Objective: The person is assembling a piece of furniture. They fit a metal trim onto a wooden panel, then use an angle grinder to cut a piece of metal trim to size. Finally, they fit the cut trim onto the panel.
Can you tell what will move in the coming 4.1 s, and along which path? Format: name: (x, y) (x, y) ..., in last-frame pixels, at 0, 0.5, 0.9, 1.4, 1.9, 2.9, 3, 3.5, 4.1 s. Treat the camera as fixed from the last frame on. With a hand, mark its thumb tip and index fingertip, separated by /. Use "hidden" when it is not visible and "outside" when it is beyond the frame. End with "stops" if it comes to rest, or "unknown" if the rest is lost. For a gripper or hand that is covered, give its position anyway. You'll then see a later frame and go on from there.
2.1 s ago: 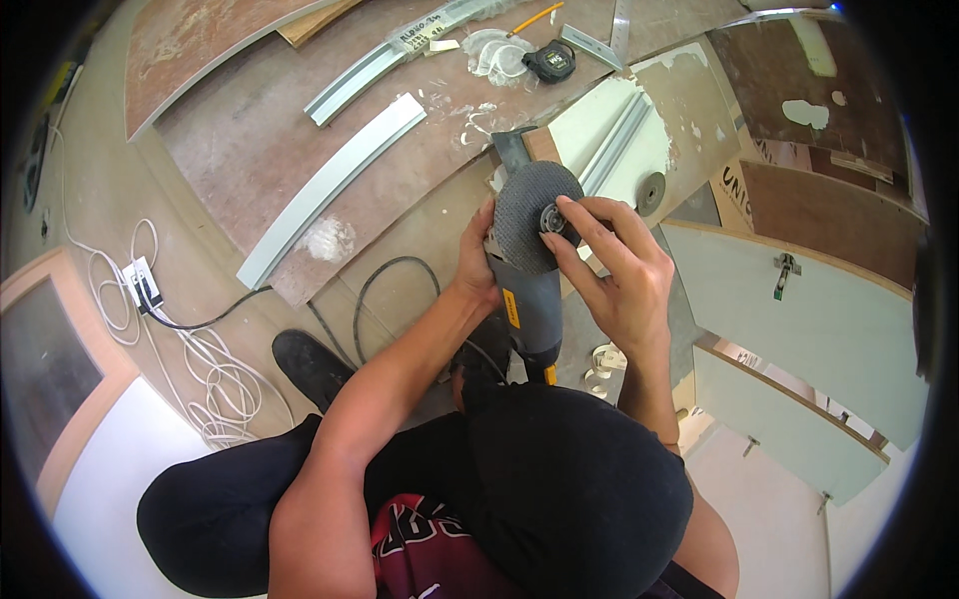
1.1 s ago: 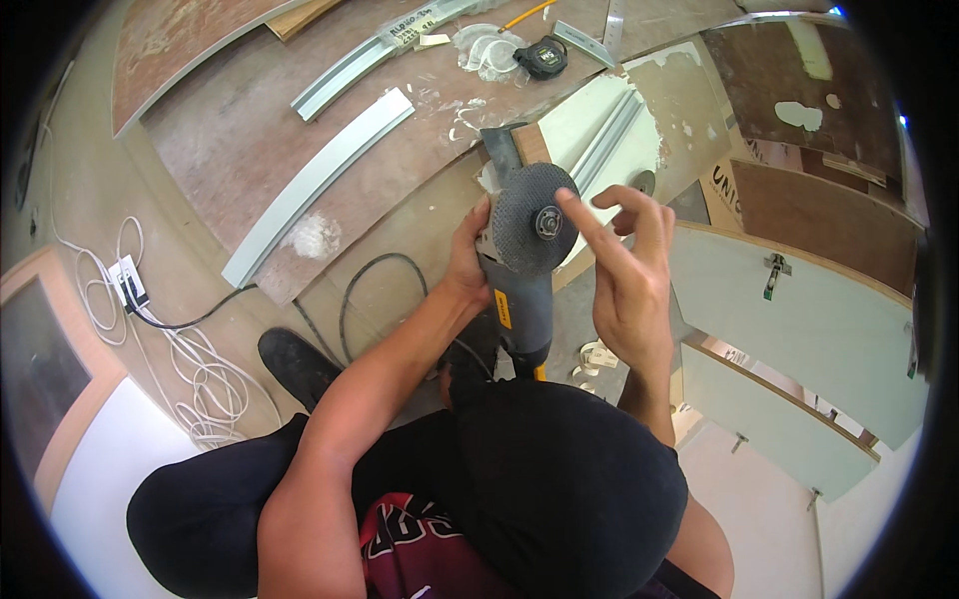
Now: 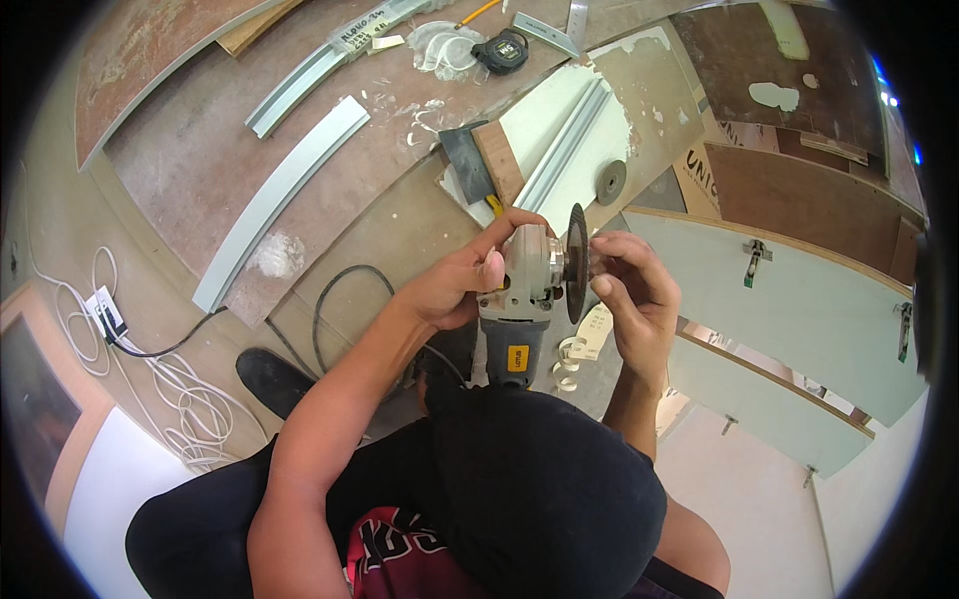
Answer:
gray angle grinder: (517, 317) (522, 324) (534, 331) (547, 336) (538, 340) (528, 309) (513, 232) (504, 151) (566, 153)
left hand: (491, 256)/(549, 229) (505, 289)/(565, 240) (545, 300)/(585, 245) (575, 302)/(603, 251) (570, 304)/(598, 252) (497, 212)/(567, 188) (457, 111)/(532, 122) (542, 183)/(531, 155) (597, 202)/(586, 163)
right hand: (586, 280)/(593, 246) (607, 288)/(596, 227) (633, 280)/(608, 219) (666, 289)/(625, 226) (661, 279)/(618, 226) (594, 302)/(525, 270) (572, 280)/(488, 266) (507, 289)/(487, 243) (601, 252)/(569, 212)

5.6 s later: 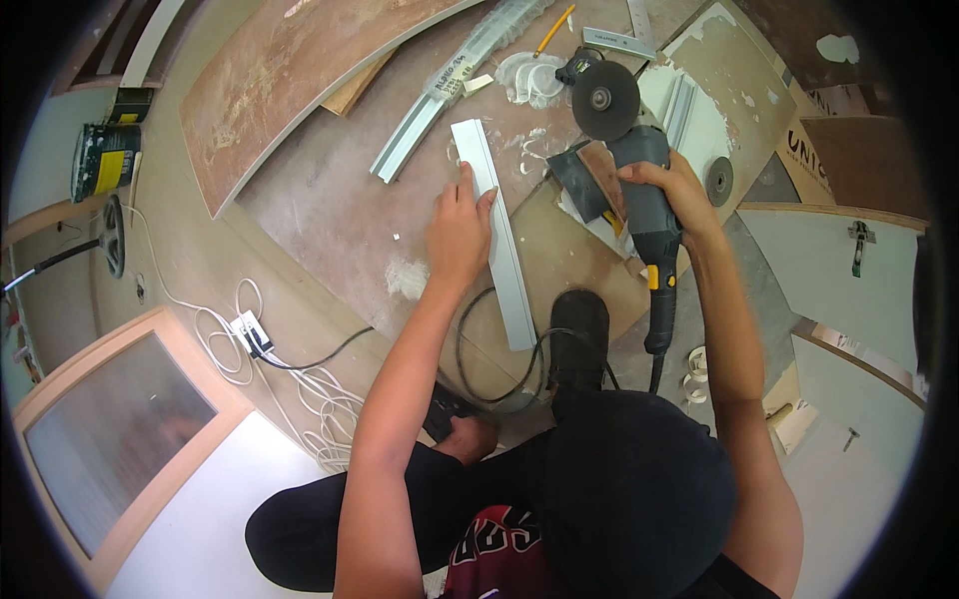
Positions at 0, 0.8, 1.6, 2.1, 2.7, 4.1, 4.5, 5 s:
gray angle grinder: (649, 202) (610, 199) (585, 192) (587, 179) (747, 196) (545, 139) (538, 144) (534, 147)
short aluminum trim: (501, 237) (498, 227) (508, 229) (504, 226) (470, 211) (499, 195) stops
long plastic-wrapped aluminum trim with label: (451, 78) (413, 61) stops
left hand: (491, 196)/(464, 163) (379, 116)/(371, 95) (493, 147)/(490, 142) (485, 133)/(478, 119) (411, 119)/(411, 113) (460, 149)/(436, 141) stops
right hand: (626, 172)/(626, 159) (590, 180)/(595, 161) (557, 170)/(574, 148) (557, 149)/(583, 126) (723, 115)/(715, 117) (511, 128)/(529, 98) (505, 137)/(524, 96) (499, 138)/(514, 105)

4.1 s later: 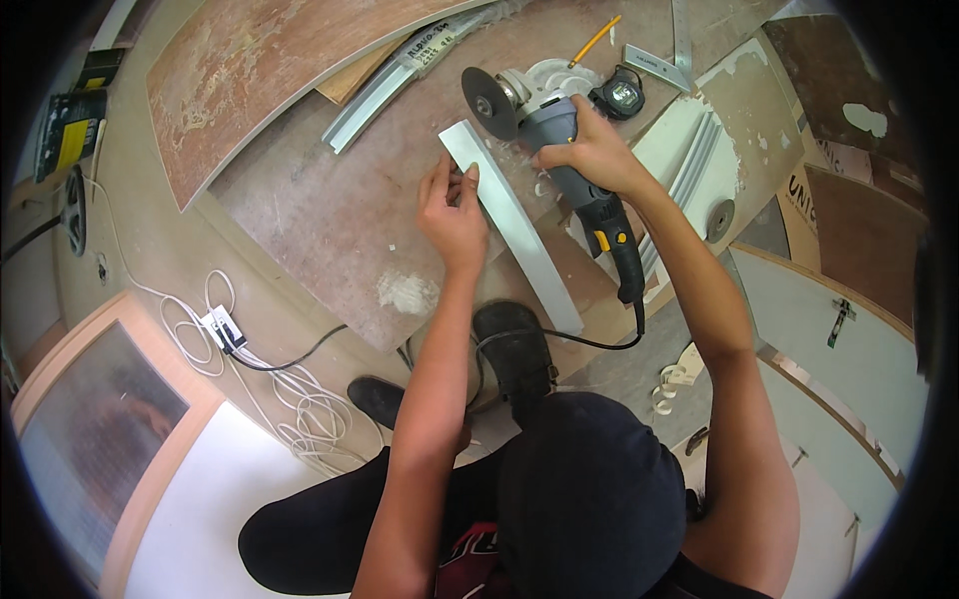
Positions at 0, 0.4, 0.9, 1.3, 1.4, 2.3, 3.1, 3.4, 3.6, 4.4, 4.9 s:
gray angle grinder: (572, 172) (561, 173) (558, 177) stops
short aluminum trim: (517, 229) (518, 230) (514, 231) (515, 231) (514, 232) (502, 243) (495, 253) stops
right hand: (541, 157)/(559, 120) (531, 163)/(551, 113) (525, 165)/(541, 123) (524, 165)/(539, 115) (522, 166)/(539, 116) (519, 167)/(538, 127) (520, 171)/(533, 133) stops

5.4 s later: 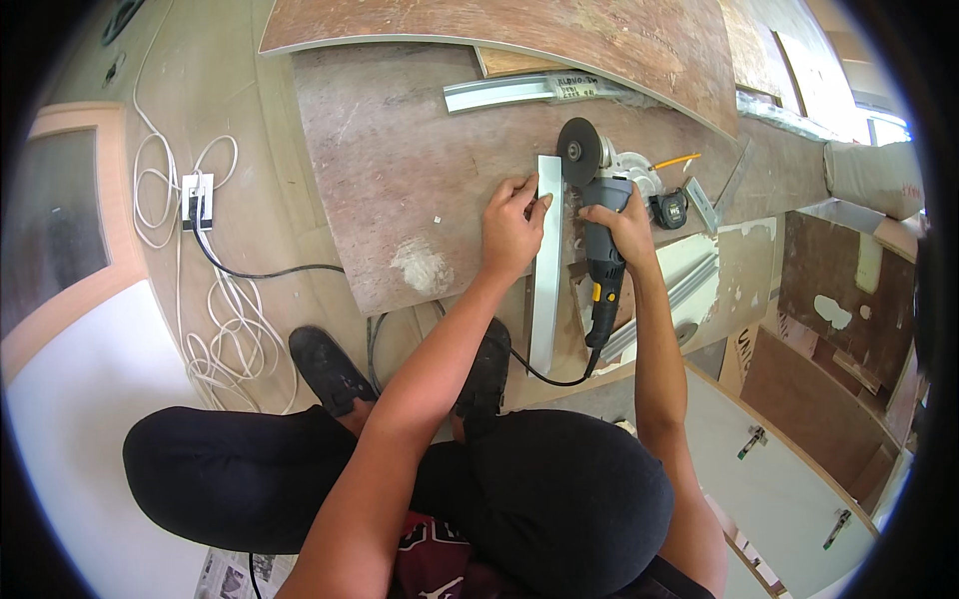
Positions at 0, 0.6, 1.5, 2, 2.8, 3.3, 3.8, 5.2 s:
gray angle grinder: (604, 235) (601, 233) (667, 298) (676, 309) (660, 332) (632, 302) (624, 302) (632, 291)
short aluminum trim: (547, 265) (545, 264) (562, 257) (556, 257) (482, 173) (480, 173) (475, 175) (467, 195)
left hand: (549, 198)/(539, 176) (546, 197)/(537, 174) (578, 216)/(554, 150) (571, 215)/(543, 151) (558, 207)/(560, 180) (522, 184)/(536, 180) (523, 186)/(535, 184) (512, 199)/(530, 189)
right hand: (586, 210)/(605, 188) (585, 209)/(602, 185) (671, 275)/(677, 253) (680, 287)/(687, 267) (662, 309)/(675, 283) (625, 277)/(642, 257) (615, 275)/(636, 256) (622, 266)/(642, 242)

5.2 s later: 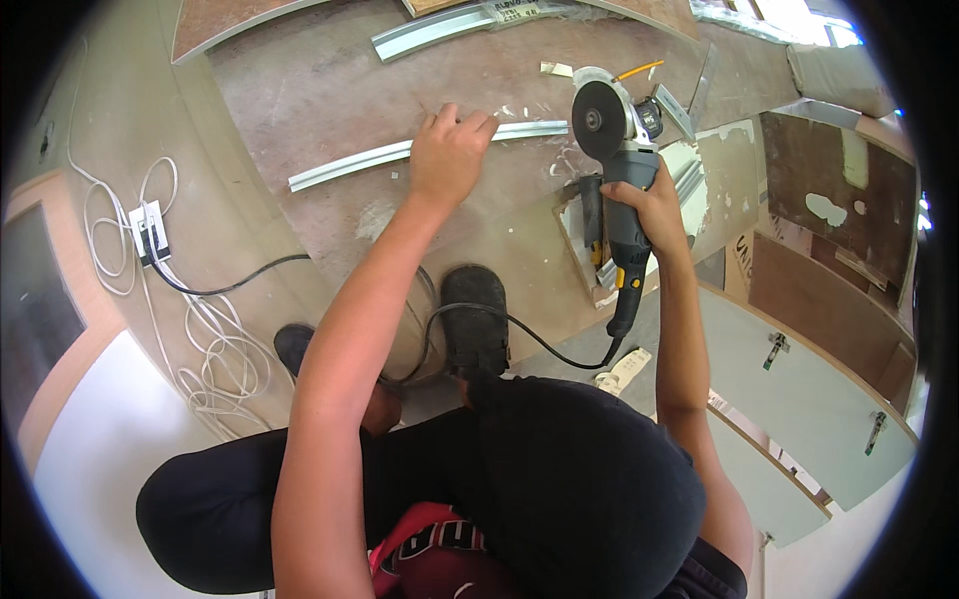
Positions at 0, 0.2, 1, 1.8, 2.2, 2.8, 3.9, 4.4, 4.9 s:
gray angle grinder: (626, 213) (623, 214) (619, 212) (620, 212) (622, 212) (622, 213) (618, 215) (742, 280) (735, 320)
short aluminum trim: (424, 145) (425, 149) (422, 148) (422, 148) (420, 149) (420, 150) (416, 151) (429, 145) (498, 120)
left hand: (475, 138)/(493, 124) (476, 140)/(494, 125) (475, 138)/(491, 125) (481, 136)/(493, 128) (479, 138)/(493, 127) (479, 136)/(493, 125) (476, 139)/(491, 126) (480, 141)/(495, 122) (534, 116)/(528, 97)
right hand: (611, 188)/(626, 159) (605, 190)/(622, 162) (601, 189)/(618, 160) (602, 190)/(619, 160) (601, 189)/(620, 159) (601, 190)/(621, 160) (597, 195)/(618, 162) (763, 272)/(745, 209) (755, 318)/(743, 260)

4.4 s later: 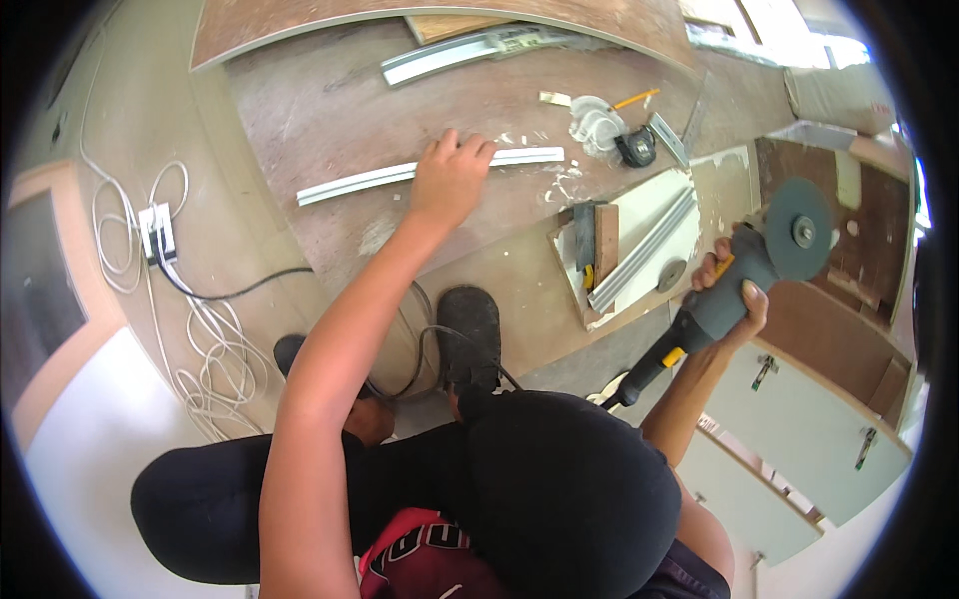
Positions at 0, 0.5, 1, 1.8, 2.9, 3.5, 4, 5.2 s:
gray angle grinder: (727, 297) (722, 335) (709, 329) (660, 303) (620, 215) stops
short aluminum trim: (427, 168) (490, 146) (516, 128) (432, 191) (426, 160) (421, 160) stops
left hand: (475, 164)/(490, 145) (524, 143)/(519, 123) (525, 125)/(510, 100) (453, 202)/(472, 158) (465, 164)/(452, 148) stops
right hand: (747, 288)/(731, 227) (741, 333)/(731, 277) (730, 322)/(718, 264) (665, 284)/(658, 249) (602, 196)/(616, 162) stops

